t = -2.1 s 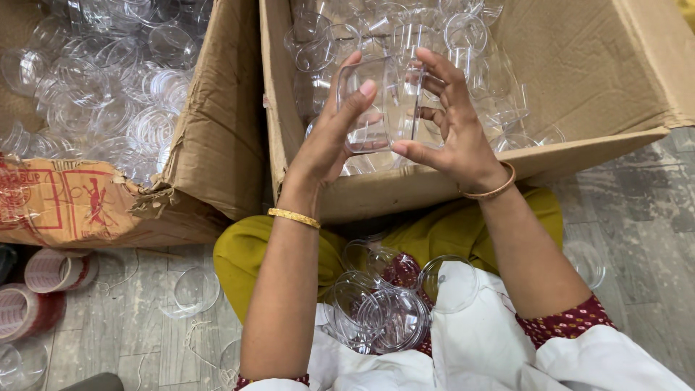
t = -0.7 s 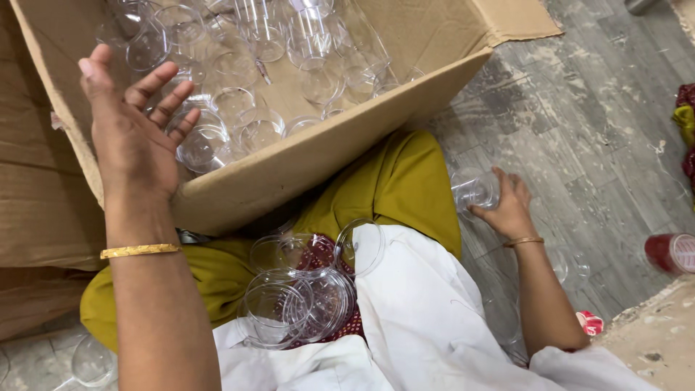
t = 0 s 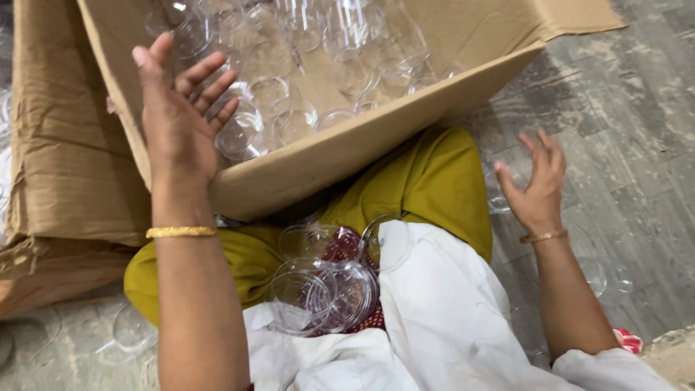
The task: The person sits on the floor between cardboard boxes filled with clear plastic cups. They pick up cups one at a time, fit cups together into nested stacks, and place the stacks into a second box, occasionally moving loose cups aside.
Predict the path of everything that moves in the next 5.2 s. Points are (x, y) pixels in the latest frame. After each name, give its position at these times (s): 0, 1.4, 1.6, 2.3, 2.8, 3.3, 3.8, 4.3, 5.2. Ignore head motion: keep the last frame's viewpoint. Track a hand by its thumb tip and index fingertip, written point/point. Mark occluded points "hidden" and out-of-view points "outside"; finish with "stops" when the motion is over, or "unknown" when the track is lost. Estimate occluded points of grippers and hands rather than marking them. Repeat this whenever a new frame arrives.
clear plastic cup: hidden (175, 9) (183, 57) (186, 45) (186, 45) (191, 45) (188, 42) (187, 42) (213, 56)
left hand: (133, 50)/(167, 36) (144, 60)/(125, 62) (141, 53)/(127, 28) (132, 37)/(125, 28) (131, 31)/(125, 23) (141, 38)/(131, 23) (131, 31)/(134, 26) (128, 32)/(134, 25) (141, 46)/(136, 19)
right hand: (494, 169)/(519, 138) (216, 30)/(229, 34) (233, 90)/(233, 76) (246, 228)/(245, 225) (223, 230)/(230, 224) (223, 236)/(225, 228) (241, 240)/(235, 236) (252, 237)/(240, 229) outside

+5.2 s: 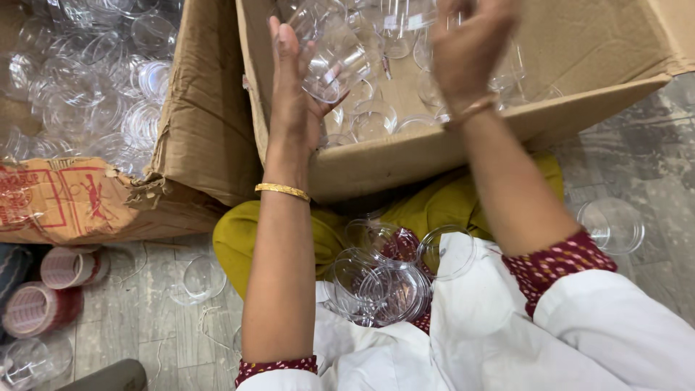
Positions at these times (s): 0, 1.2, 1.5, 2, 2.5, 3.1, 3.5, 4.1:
clear plastic cup: (329, 54) (345, 77) (345, 77) (339, 74) (344, 78) (342, 82) (347, 80) (633, 170)
clear round lid: hidden (373, 71) (374, 72) (371, 70) (370, 72) (369, 77) (370, 75) (662, 168)
left hand: (282, 39)/(272, 17) (322, 40)/(325, 42) (322, 41)/(326, 43) (315, 40)/(313, 29) (328, 46)/(322, 31) (327, 52)/(331, 45) (336, 55)/(335, 35) (327, 60)/(332, 56)
right hand: outside (360, 113)/(369, 30) (360, 117)/(368, 28) (363, 113)/(370, 24) (363, 117)/(369, 25) (364, 124)/(359, 30) (364, 121)/(364, 30) (606, 193)/outside

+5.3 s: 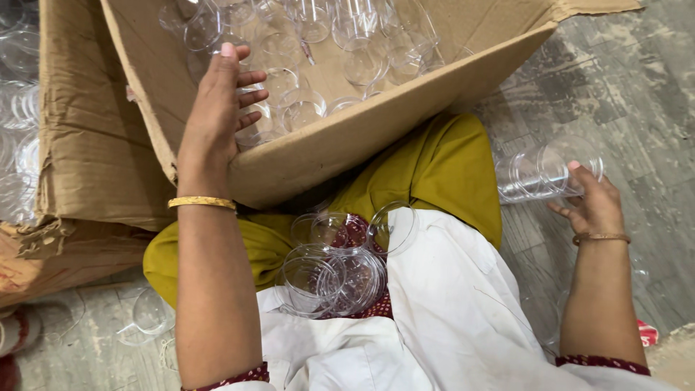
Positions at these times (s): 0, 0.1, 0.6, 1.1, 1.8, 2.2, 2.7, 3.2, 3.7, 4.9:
clear plastic cup: hidden hidden hidden hidden hidden hidden (258, 19) outside outside outside
clear round lid: hidden hidden hidden hidden (391, 122) hidden hidden hidden outside outside
left hand: (227, 48)/(248, 50) (226, 48)/(247, 51) (223, 48)/(245, 52) (231, 48)/(250, 52) outside (233, 27)/(229, 20) outside outside outside outside
right hand: (573, 165)/(574, 164) (574, 167)/(574, 166) (568, 165)/(572, 163) (479, 166)/(479, 151) (345, 63)/(321, 85) (310, 88)/(325, 85) (282, 2)/(290, 8) outside outside (274, 18)/outside

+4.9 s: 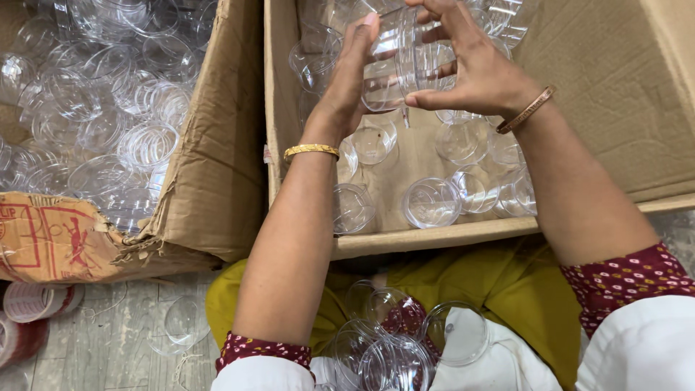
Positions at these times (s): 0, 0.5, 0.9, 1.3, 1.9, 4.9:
clear plastic cup: (388, 63) (389, 62) (386, 75) (444, 71) (686, 343) (691, 338)
clear round lid: (408, 56) (412, 55) (407, 67) (475, 70) outside hidden
left hand: (366, 24)/(378, 20) (372, 25)/(378, 20) (372, 34)/(376, 31) (361, 38)/(367, 27) (356, 82)/(357, 91) (309, 72)/(352, 55)
right hand: (409, 108)/outside (411, 108)/outside (409, 117)/(403, 13) (458, 125)/(518, 14) (648, 341)/outside (428, 88)/(433, 79)

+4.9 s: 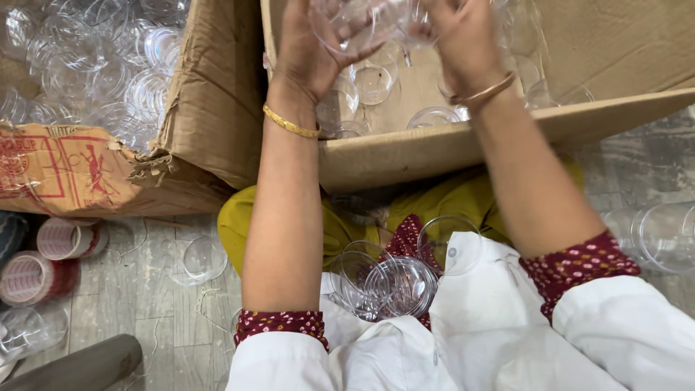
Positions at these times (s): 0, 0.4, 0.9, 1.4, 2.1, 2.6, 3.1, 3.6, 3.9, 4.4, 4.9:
clear plastic cup: (356, 20) (366, 30) (372, 35) (369, 42) (365, 52) (441, 41) outside outside outside outside hidden
clear round lid: (418, 22) (403, 23) (418, 25) (399, 37) (390, 49) (483, 40) outside outside outside outside hidden
left hand: outside outside (351, 5)/outside (365, 7)/outside (358, 24)/(353, 4) (342, 14)/outside (366, 76)/(365, 59) (368, 78)/(366, 62) (368, 79)/(367, 63) (385, 91)/(380, 68) (402, 104)/(396, 82)
right hand: outside (395, 54)/outside (389, 80)/outside (386, 91)/outside (381, 108)/(393, 3) (437, 94)/outside outside outside outside (614, 120)/(651, 66) (453, 114)/(439, 109)

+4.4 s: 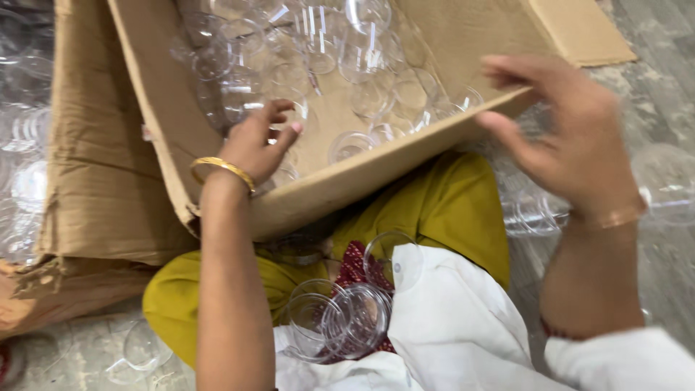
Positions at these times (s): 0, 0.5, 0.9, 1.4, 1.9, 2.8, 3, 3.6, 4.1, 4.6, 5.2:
clear plastic cup: hidden hidden (292, 84) (257, 88) (252, 76) (292, 120) (293, 119) (295, 123) (297, 125) (318, 104) outside
clear round lid: hidden hidden hidden hidden (311, 231) (328, 109) (320, 111) (318, 115) (318, 116) (349, 98) outside
left hand: (298, 127)/(288, 105) (317, 136)/(308, 114) (309, 111)/(267, 78) (227, 56)/(184, 38) (197, 64)/(211, 44) (280, 85)/(289, 88) (277, 81)/(290, 89) (283, 85)/(290, 88) (285, 85)/(291, 90) (251, 72)/(282, 62) (260, 99)/(270, 101)
right hand: (492, 120)/(504, 71) (375, 129)/(363, 126) (328, 116)/(327, 118) (331, 143)/(335, 124) (330, 229)/(316, 213) (325, 150)/(328, 40) (323, 157)/(313, 57) (325, 161)/(311, 65) (325, 166)/(306, 70) (341, 146)/(364, 50) (685, 202)/outside

